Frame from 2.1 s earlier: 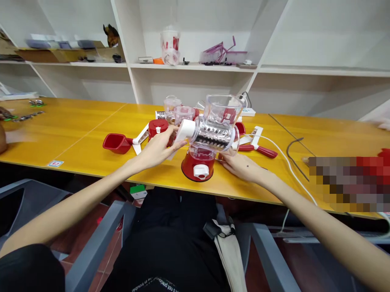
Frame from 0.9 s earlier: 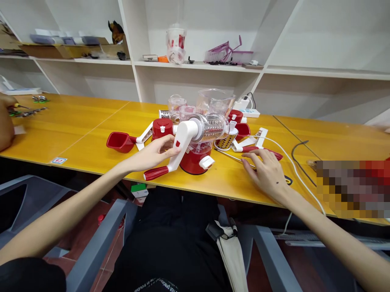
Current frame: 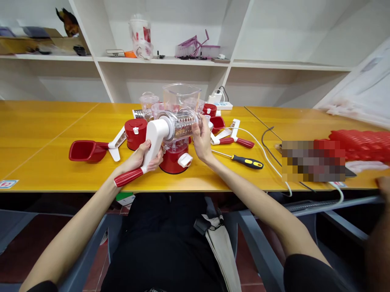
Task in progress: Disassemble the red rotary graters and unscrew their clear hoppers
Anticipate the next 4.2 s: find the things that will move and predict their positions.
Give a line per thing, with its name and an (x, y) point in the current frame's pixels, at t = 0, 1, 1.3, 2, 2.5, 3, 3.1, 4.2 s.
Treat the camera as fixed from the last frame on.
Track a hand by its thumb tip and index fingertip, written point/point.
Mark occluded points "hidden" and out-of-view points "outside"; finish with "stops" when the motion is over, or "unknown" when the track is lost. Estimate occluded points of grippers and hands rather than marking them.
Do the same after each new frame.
white crank handle with red grip: (151, 148) (158, 148) (160, 147) (162, 145) (158, 150) stops
metal grater drum: (183, 124) (188, 124) (184, 124) (182, 125) (189, 125) (194, 126) (192, 126) (191, 126)
clear plastic hopper: (182, 112) (187, 112) (183, 112) (182, 111) (188, 112) (194, 113) (192, 113) (190, 114)
left hand: (150, 140)/(157, 158) (160, 132)/(162, 159) (158, 131)/(164, 157) (158, 132)/(165, 157) (158, 135)/(163, 159) (155, 147)/(163, 161) (154, 143)/(164, 160) (157, 145)/(165, 159)
right hand: (192, 122)/(189, 115) (201, 112)/(191, 124) (196, 112)/(188, 126) (193, 116)/(186, 124) (195, 117)/(187, 123) (200, 117)/(190, 123) stops

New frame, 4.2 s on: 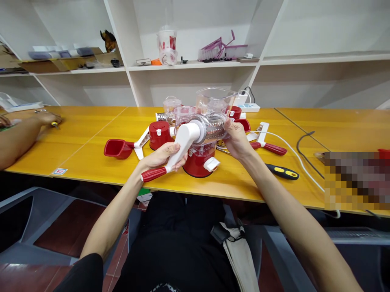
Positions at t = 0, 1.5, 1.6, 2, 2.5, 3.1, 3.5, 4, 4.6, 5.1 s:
white crank handle with red grip: (177, 149) (167, 145) (179, 154) (227, 152) (218, 186) (200, 173) (200, 159) (199, 156) stops
white crank arm cover: hidden hidden hidden hidden (222, 202) (202, 183) (198, 166) (196, 163) stops
left hand: (180, 145)/(186, 159) (171, 140)/(178, 158) (189, 148)/(188, 166) (218, 167)/(222, 157) (214, 188)/(211, 146) (190, 144)/(186, 142) (191, 139)/(179, 139) (192, 138)/(179, 137) (186, 134)/(177, 140) (186, 134)/(178, 135)
right hand: (222, 116)/(211, 126) (223, 116)/(214, 128) (226, 117)/(220, 122) (227, 164)/(227, 141) (215, 160)/(202, 184) (198, 184)/(192, 153) (195, 180)/(199, 143) (191, 175)/(200, 143) (201, 173)/(202, 145) (199, 174)/(200, 143)

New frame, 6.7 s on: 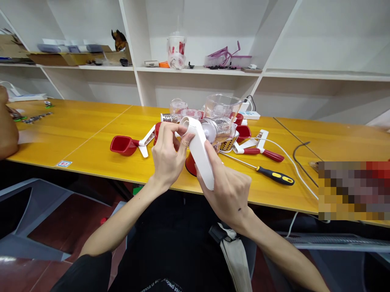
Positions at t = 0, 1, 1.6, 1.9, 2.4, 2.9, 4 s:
white crank handle with red grip: (203, 150) (206, 150) (200, 149) (185, 140) (184, 133) (187, 135) (200, 180)
white crank arm cover: (200, 157) (204, 157) (197, 155) (183, 147) (181, 144) (167, 133) (165, 155)
left hand: (193, 133)/(185, 134) (192, 132)/(185, 132) (186, 132)/(185, 131) (172, 125)/(174, 125) (167, 123)/(169, 124) (147, 110)/(150, 116) (155, 150)/(151, 151)
right hand: (202, 164)/(207, 144) (205, 165)/(212, 142) (202, 165)/(205, 140) (196, 158)/(195, 129) (195, 158)/(194, 128) (193, 157)/(194, 126) (198, 198)/(198, 184)

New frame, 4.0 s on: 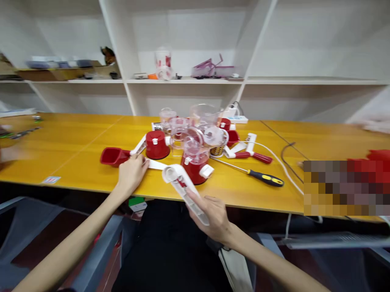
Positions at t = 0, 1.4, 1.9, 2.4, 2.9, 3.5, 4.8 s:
white crank handle with red grip: (185, 191) (143, 169) stops
metal grater drum: (213, 135) (213, 135) (213, 136) (234, 146) (227, 164) (231, 161) (238, 161)
left hand: (146, 160)/(142, 162) (201, 156)/(183, 127) (207, 153)/(191, 127) (205, 156)/(191, 128) (205, 158)/(187, 131) (207, 168)/(197, 143) (208, 173)/(191, 148)
right hand: (188, 208)/(187, 194) (206, 175)/(203, 163) (216, 146)/(216, 126) (227, 156)/(235, 136) (221, 170)/(228, 154) (227, 169)/(232, 153) (237, 168)/(239, 156)

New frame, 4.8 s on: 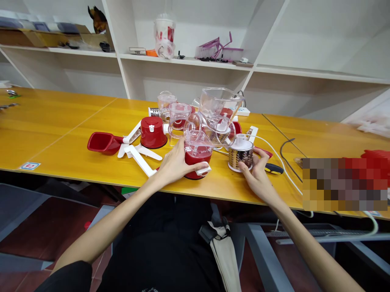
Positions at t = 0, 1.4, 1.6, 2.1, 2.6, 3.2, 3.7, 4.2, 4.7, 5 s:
clear plastic hopper: (212, 122) (209, 123) (209, 122) (208, 122) (259, 121) (286, 135) (261, 172) (224, 177) (218, 175) (217, 179)
red grater base: (197, 163) (194, 166) (194, 167) (192, 166) (195, 168) (187, 154) (184, 148) (182, 140) stops
left hand: (209, 166)/(192, 138) (200, 164)/(198, 139) (199, 166)/(196, 140) (198, 166)/(198, 141) (203, 177)/(199, 143) (194, 160)/(183, 136) (187, 146)/(185, 134) (212, 195)/(222, 154) (221, 179)/(224, 155) (217, 206)/(223, 160)
right hand: (238, 162)/(241, 150) (198, 135)/(218, 101) (197, 134)/(216, 101) (204, 140)/(212, 97) (237, 147)/(282, 87) (250, 169)/(331, 101) (258, 188)/(270, 150) (254, 166)/(219, 159) (231, 164)/(207, 156) (229, 170)/(207, 163)

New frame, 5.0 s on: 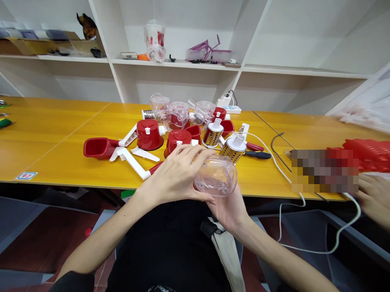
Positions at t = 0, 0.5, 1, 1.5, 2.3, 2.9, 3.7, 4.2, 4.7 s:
clear plastic hopper: (213, 175) (203, 168) (210, 164) (215, 162) (203, 158) (203, 155) (207, 157) (210, 154) (206, 151)
black and yellow screwdriver: (257, 154) (257, 154) (257, 154) (257, 154) (260, 159) (263, 162) (249, 151) (258, 159) (232, 157)
left hand: (214, 200)/(217, 157) (201, 187)/(206, 146) (203, 173)/(211, 150) (217, 178)/(219, 152) (205, 168)/(206, 149) (206, 168)/(206, 147) (209, 169)/(208, 147) (215, 168)/(212, 137) (167, 169)/(166, 152)
right hand: (223, 166)/(203, 161) (218, 186)/(219, 165) (197, 185)/(211, 159) (206, 193)/(229, 166) (235, 158)/(240, 148) (256, 166)/(259, 158) (231, 150)/(238, 143) (242, 152)/(239, 141) (209, 158)/(212, 141)

